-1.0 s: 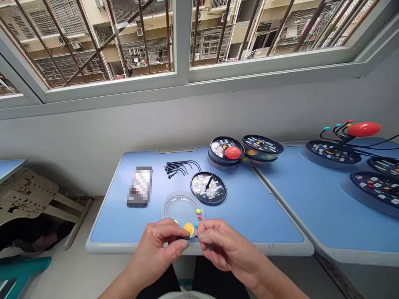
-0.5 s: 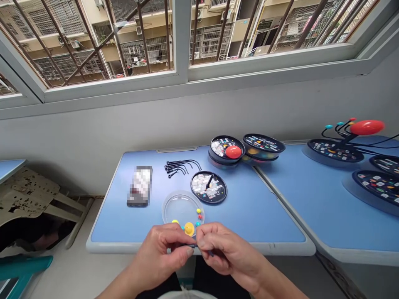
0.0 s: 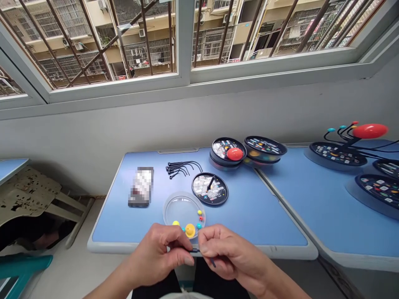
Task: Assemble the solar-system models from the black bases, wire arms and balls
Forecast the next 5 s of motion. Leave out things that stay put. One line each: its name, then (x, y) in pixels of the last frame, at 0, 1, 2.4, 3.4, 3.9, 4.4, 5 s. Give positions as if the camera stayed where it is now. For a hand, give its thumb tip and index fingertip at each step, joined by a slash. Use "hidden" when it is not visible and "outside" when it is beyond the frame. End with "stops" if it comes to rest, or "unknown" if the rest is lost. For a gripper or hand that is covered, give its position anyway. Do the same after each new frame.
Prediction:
short black wire arm: (195, 252) (198, 247) (176, 178) stops
left hand: (195, 257)/(188, 261) (196, 252)/(196, 256) (171, 183)/(174, 180) (163, 168)/(168, 166) (166, 166)/(172, 164) (166, 167)/(170, 166) (166, 169)/(170, 166)
right hand: (206, 254)/(210, 256) (203, 247)/(206, 261) (227, 217)/(224, 219) (228, 216)/(224, 219) unknown

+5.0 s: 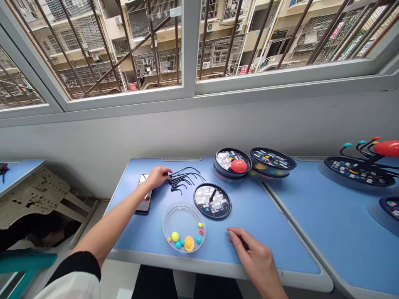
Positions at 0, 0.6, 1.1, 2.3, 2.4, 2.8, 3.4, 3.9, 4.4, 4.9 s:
longest black wire arm: (185, 169) (202, 168) (258, 193) (251, 183) (251, 183) (250, 183) (247, 183) (248, 183) (248, 182) (245, 184)
left hand: (169, 177)/(173, 174) (185, 181)/(186, 181) (219, 204)/(220, 197) (215, 189)/(218, 190) (215, 188)/(218, 190) (214, 189)/(217, 190) (214, 190)/(216, 192) (214, 191)/(216, 193) (216, 192)/(217, 193) (214, 196)/(216, 199)
right hand: (231, 232)/(227, 235) (236, 220)/(233, 218) (238, 193)/(233, 194) (237, 181)/(231, 185) (237, 182)/(230, 185) (234, 181)/(231, 187) (233, 181)/(229, 187) (230, 182)/(228, 188) stops

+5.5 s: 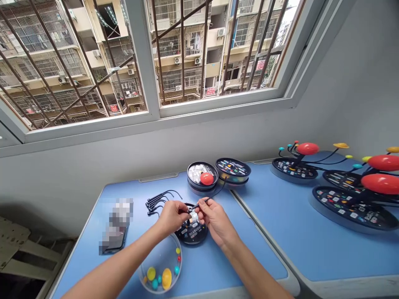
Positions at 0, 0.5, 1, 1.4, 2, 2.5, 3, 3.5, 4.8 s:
longest black wire arm: (209, 198) (209, 199) (209, 198) (208, 202) (211, 213) stops
long black wire arm: (164, 193) (164, 193) (164, 193) (164, 193) (164, 193) (165, 192) (160, 182) (201, 201) (210, 202)
left hand: (189, 217)/(190, 220) (189, 218)/(192, 209) (189, 213)/(192, 212) (189, 221)/(189, 223) (188, 227)/(191, 224) (151, 198)/(154, 197) (152, 195)/(150, 196) (186, 214)/(187, 212) (188, 215)/(190, 215)
right hand: (198, 199)/(200, 204) (197, 200)/(198, 205) (196, 200)/(198, 205) (193, 206)/(196, 211) (207, 228)/(211, 237) (205, 231)/(212, 240) (206, 230)/(211, 239) (201, 216)/(201, 206) (200, 231)/(199, 238)

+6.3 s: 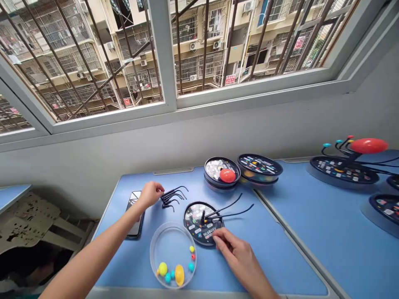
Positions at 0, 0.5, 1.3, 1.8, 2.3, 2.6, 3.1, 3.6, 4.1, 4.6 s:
medium-long black wire arm: (175, 189) (175, 182) (228, 205) (229, 203) (229, 204) (231, 208) (224, 210) (239, 203) stops
medium black wire arm: (173, 193) (173, 193) (173, 193) (173, 193) (173, 193) (173, 193) (173, 193) (175, 191) (186, 189) (225, 207)
left hand: (162, 193)/(165, 193) (164, 190)/(165, 191) (201, 209)/(205, 210) (203, 211)/(206, 212) (201, 213)/(206, 215) (202, 218)/(204, 224) (202, 221)/(206, 221) (161, 199)/(163, 199) (176, 197)/(174, 202) (212, 215)/(209, 210)
right hand: (214, 236)/(212, 244) (214, 237)/(212, 242) (218, 204)/(219, 205) (217, 202)/(216, 204) (217, 205)/(215, 208) (218, 212)/(220, 220) (215, 229)/(221, 242) (216, 231)/(219, 246) (216, 225)/(213, 223) (225, 201)/(226, 207)

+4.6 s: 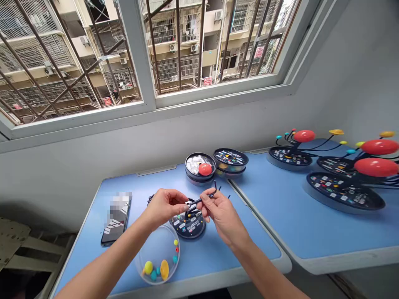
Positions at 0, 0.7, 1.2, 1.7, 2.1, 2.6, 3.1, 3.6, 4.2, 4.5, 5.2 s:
medium black wire arm: (202, 199) (201, 200) (201, 200) (202, 200) (201, 200) (202, 200) (198, 198) (200, 198) (192, 176) (202, 203) (196, 195)
left hand: (191, 208)/(189, 204) (186, 207)/(190, 208) (185, 205)/(189, 207) (186, 205)/(190, 206) (185, 206)/(189, 205) (185, 205)/(189, 207) (186, 206)/(188, 208) (187, 208)/(189, 208) (183, 190)/(183, 191) (190, 205)/(188, 201) (191, 207)/(188, 209)
right hand: (201, 193)/(203, 198) (200, 195)/(201, 200) (199, 195)/(201, 199) (200, 195)/(202, 199) (199, 194)/(200, 198) (195, 219)/(192, 220) (188, 209)/(183, 215) (188, 208)/(184, 216) (188, 210)/(181, 212) (188, 210)/(181, 211) (188, 209)/(185, 219)

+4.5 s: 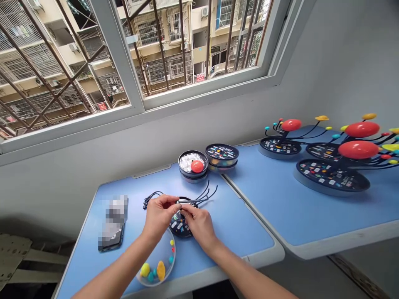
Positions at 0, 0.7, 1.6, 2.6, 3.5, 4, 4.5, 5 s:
medium black wire arm: (195, 200) (188, 193) (193, 199) stops
medium-short black wire arm: (153, 194) (153, 194) (153, 194) (151, 189) (169, 199) (183, 196) (186, 197) (186, 196)
left hand: (182, 204)/(181, 200) (184, 205)/(182, 207) (182, 215)/(182, 210) (146, 194)/(146, 195) (169, 206)/(167, 199) (178, 207)/(177, 205) stops
right hand: (182, 209)/(176, 211) (182, 208)/(180, 218) (197, 219)/(197, 225) (196, 218)/(197, 223) (196, 219)/(197, 225) (195, 216)/(194, 221) (191, 214)/(186, 216) (190, 215)/(185, 218)

